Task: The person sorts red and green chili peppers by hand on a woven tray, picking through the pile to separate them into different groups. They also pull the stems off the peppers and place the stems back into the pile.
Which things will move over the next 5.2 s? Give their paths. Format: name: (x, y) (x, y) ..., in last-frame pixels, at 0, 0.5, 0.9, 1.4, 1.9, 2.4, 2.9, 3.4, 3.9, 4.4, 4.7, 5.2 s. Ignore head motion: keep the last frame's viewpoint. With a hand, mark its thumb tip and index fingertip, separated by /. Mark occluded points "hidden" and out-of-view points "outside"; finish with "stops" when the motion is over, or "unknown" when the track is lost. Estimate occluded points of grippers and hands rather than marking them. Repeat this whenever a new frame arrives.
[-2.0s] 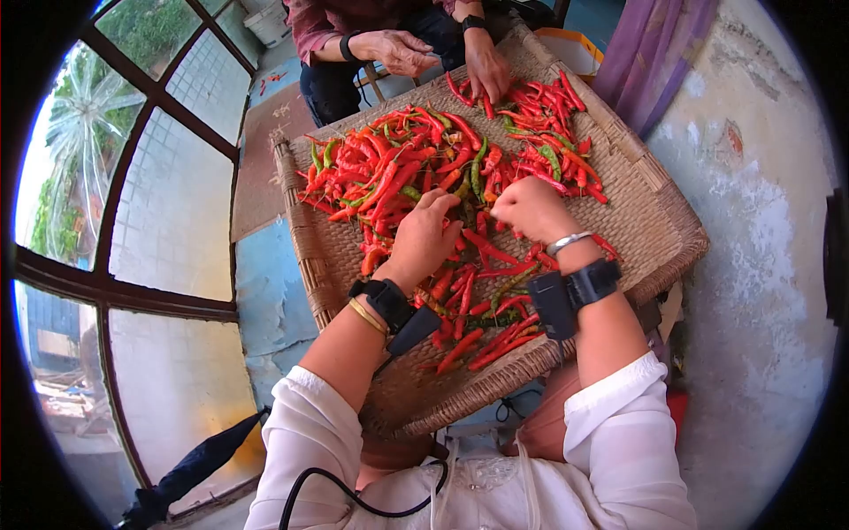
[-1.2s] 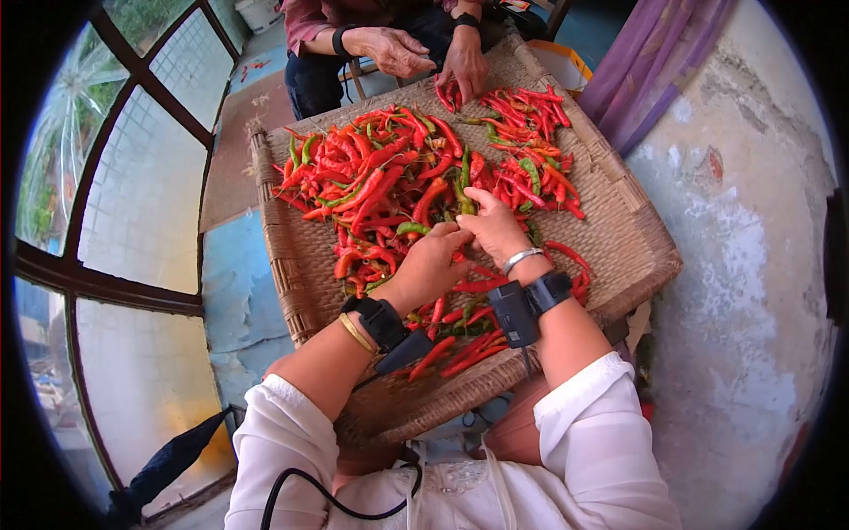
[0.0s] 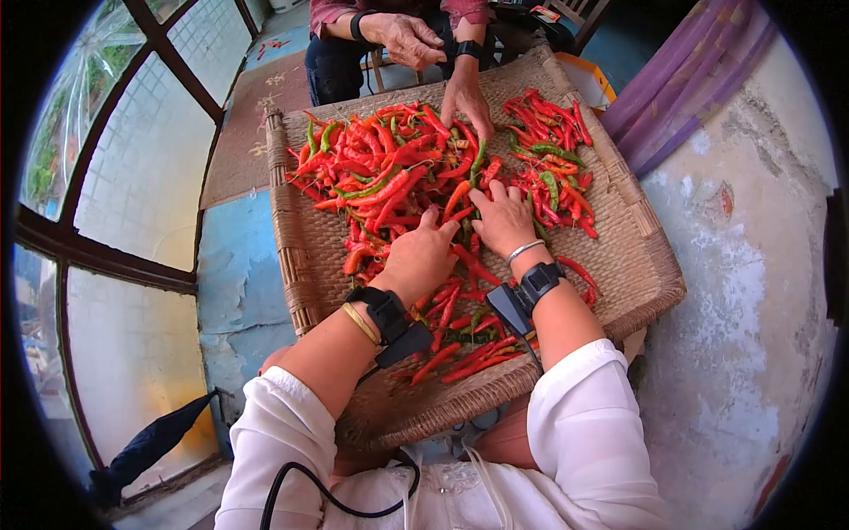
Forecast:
small green chili: hidden hidden (483, 235) (510, 192) (578, 188) (578, 188) (578, 188) (578, 188) (578, 188) (578, 188) hidden hidden
curved orange-red chili: (455, 199) (455, 199) (455, 199) (455, 199) (462, 216) (478, 224) (570, 183) (588, 184) stops
wrinkled orange chili: hidden hidden hidden hidden hidden hidden (482, 237) (508, 206) (558, 174) (558, 174) hidden hidden
short red chili: hidden hidden hidden hidden hidden hidden hidden hidden hidden (534, 232) (568, 179) (578, 187)
straight green chili: hidden hidden hidden (458, 249) (458, 249) (458, 249) (458, 249) (458, 249) (458, 249) (458, 249) (458, 249) (500, 217)
left hand: (453, 254)/(451, 222) (461, 297)/(461, 287) (447, 276)/(446, 267) (440, 262)/(441, 254) (445, 257)/(442, 251) (444, 259)/(442, 252) (447, 261)/(446, 258) (450, 259)/(449, 258) (457, 267)/(456, 265) (453, 264)/(453, 260) (455, 267)/(452, 264) (459, 270)/(458, 264)
right hand: (480, 218)/(479, 197) (500, 255)/(498, 253) (480, 224)/(487, 213) (531, 193)/(524, 186) (494, 218)/(485, 199) (498, 214)/(500, 211) (579, 190)/(584, 193) (530, 216)/(537, 217) (517, 262)/(515, 252) (538, 244)/(535, 233) (567, 194)/(580, 186) (521, 230)/(528, 232)

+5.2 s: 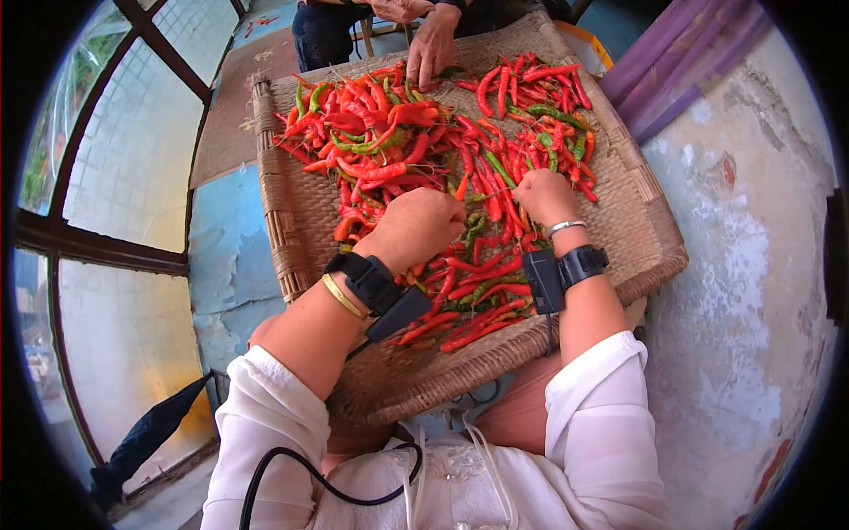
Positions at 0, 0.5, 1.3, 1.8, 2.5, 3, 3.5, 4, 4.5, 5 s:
straight green chili: (500, 170) (570, 132) (570, 132) (570, 132) (570, 132) (570, 132) (570, 132) (570, 132) (570, 132) hidden
long red chili: hidden (517, 166) (569, 130) (557, 135) (557, 135) hidden hidden hidden hidden hidden
thick red chili: hidden hidden hidden (489, 176) (480, 170) (470, 155) (558, 121) (558, 121) (558, 121) hidden
yellow-orange chili: hidden hidden hidden hidden hidden hidden hidden (510, 200) (509, 206) (567, 126)
tapered red chili: hidden hidden hidden hidden hidden hidden hidden hidden (455, 207) (464, 186)
left hand: (457, 228)/(455, 221) (455, 226)/(453, 223) (453, 226)/(451, 225) (457, 226)/(456, 223) (462, 180)/(462, 186) (470, 180)/(469, 158) (450, 262)/(450, 234) (432, 253)/(430, 239) (446, 204)/(451, 196) (452, 194)/(458, 182)
right hand: (521, 189)/(528, 191) (518, 180)/(533, 182) (573, 144)/(583, 147) (511, 214)/(523, 208) (495, 201)/(500, 213) (464, 207)/(469, 225) (514, 203)/(525, 210) (505, 231)/(520, 223) (512, 222)/(520, 218) (548, 159)/(539, 167)

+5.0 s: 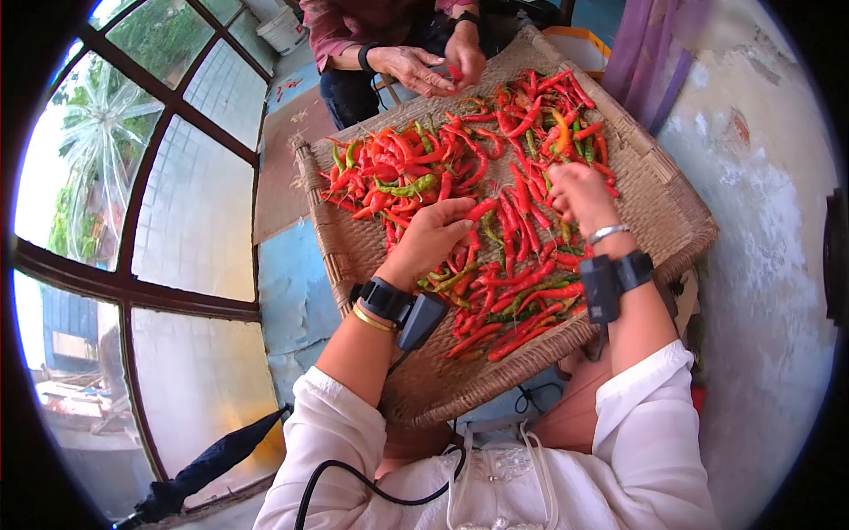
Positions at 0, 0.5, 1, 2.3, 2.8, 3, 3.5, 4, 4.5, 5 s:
bright red chili: hidden hidden hidden hidden hidden hidden (441, 192) (454, 205) (548, 145) hidden
left hand: (469, 218)/(475, 207) (473, 239)/(477, 231) (467, 235)/(468, 226) (478, 202)/(477, 207) (450, 192)/(455, 190) (458, 196)/(468, 198) (442, 212)/(440, 198) (433, 212)/(437, 203) (434, 210)/(434, 193) (454, 223)/(451, 210)
right hand: (550, 168)/(547, 177) (586, 137)/(570, 139) (509, 182)/(507, 177) (565, 165)/(569, 159) (494, 207)/(490, 197) (476, 228)/(466, 205) (544, 153)/(532, 162) (480, 200)/(476, 209) (540, 149)/(531, 159) (471, 207)/(470, 219)

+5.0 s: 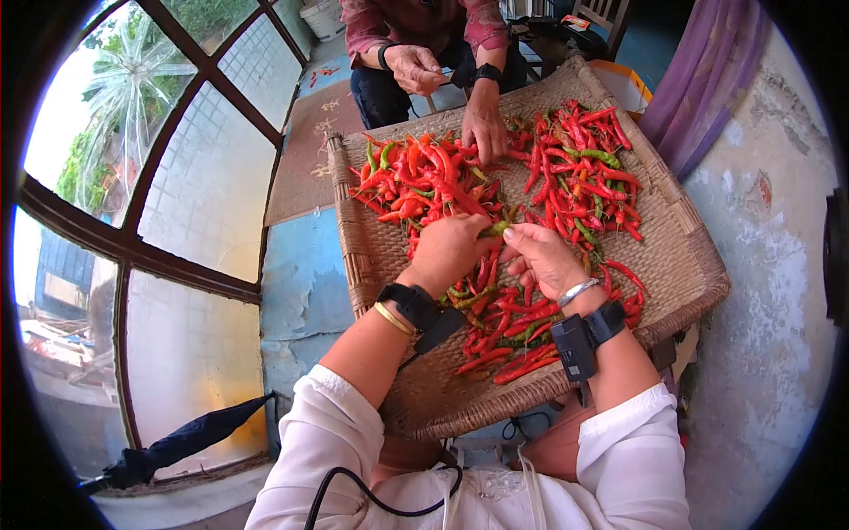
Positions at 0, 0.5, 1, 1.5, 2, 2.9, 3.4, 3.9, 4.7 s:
curved green chili: (496, 229) (571, 186) (542, 190) stops
small red chili: hidden (477, 222) (501, 226) (616, 175) hidden hidden hidden hidden hidden
red chili: hidden hidden hidden hidden hidden (474, 186) (500, 219) (504, 217) hidden
left hand: (485, 244)/(484, 230) (473, 254)/(477, 240) (482, 237)/(474, 231) (463, 229)/(470, 207) (487, 234)/(483, 225) (458, 212)/(458, 193) (478, 235)/(479, 214) (485, 235)/(482, 232) (481, 228)/(479, 219)
right hand: (507, 232)/(502, 242) (576, 200)/(566, 205) (496, 241)/(493, 255) (606, 175)/(591, 182) (501, 234)/(496, 254) (563, 199)/(550, 201) (534, 211)/(526, 214) (516, 218)/(508, 232) (520, 216)/(502, 239)

